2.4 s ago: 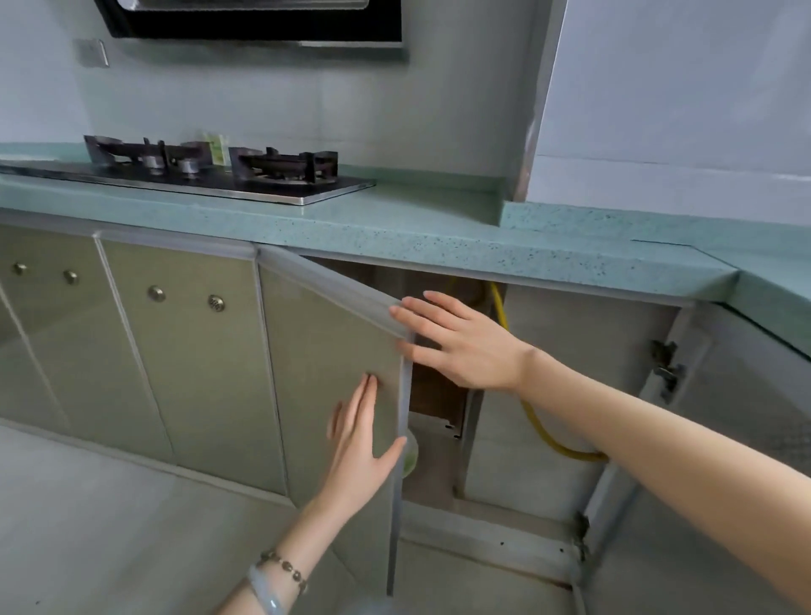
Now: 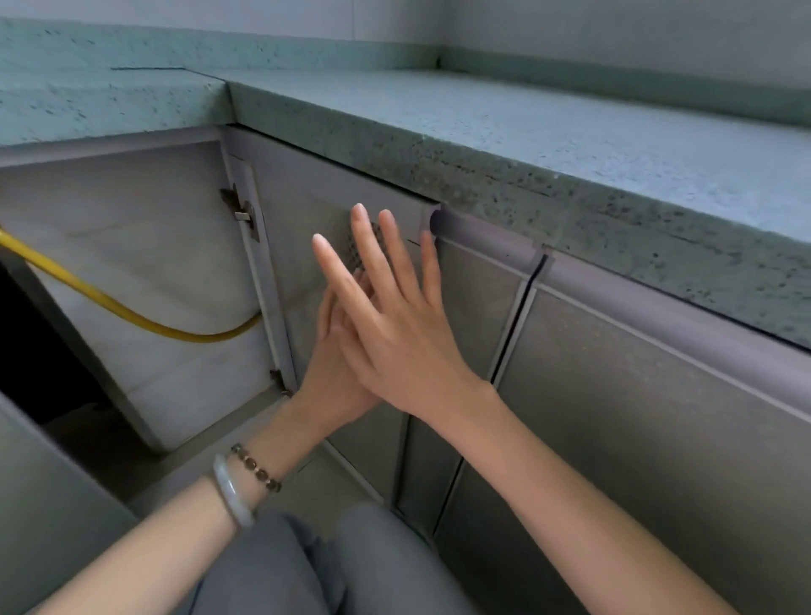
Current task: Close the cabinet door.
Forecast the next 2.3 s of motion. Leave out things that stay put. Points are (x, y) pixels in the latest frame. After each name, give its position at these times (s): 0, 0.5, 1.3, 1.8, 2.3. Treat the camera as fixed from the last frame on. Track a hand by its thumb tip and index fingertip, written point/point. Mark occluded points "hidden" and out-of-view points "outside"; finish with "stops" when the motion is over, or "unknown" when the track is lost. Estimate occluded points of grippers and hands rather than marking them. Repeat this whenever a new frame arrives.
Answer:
olive cabinet door with silver trim: (332, 311) (341, 312) (181, 358) (142, 345) (135, 313)
right hand: (357, 300)/(334, 233) (384, 305)/(412, 229) (90, 403)/(28, 322) outside outside

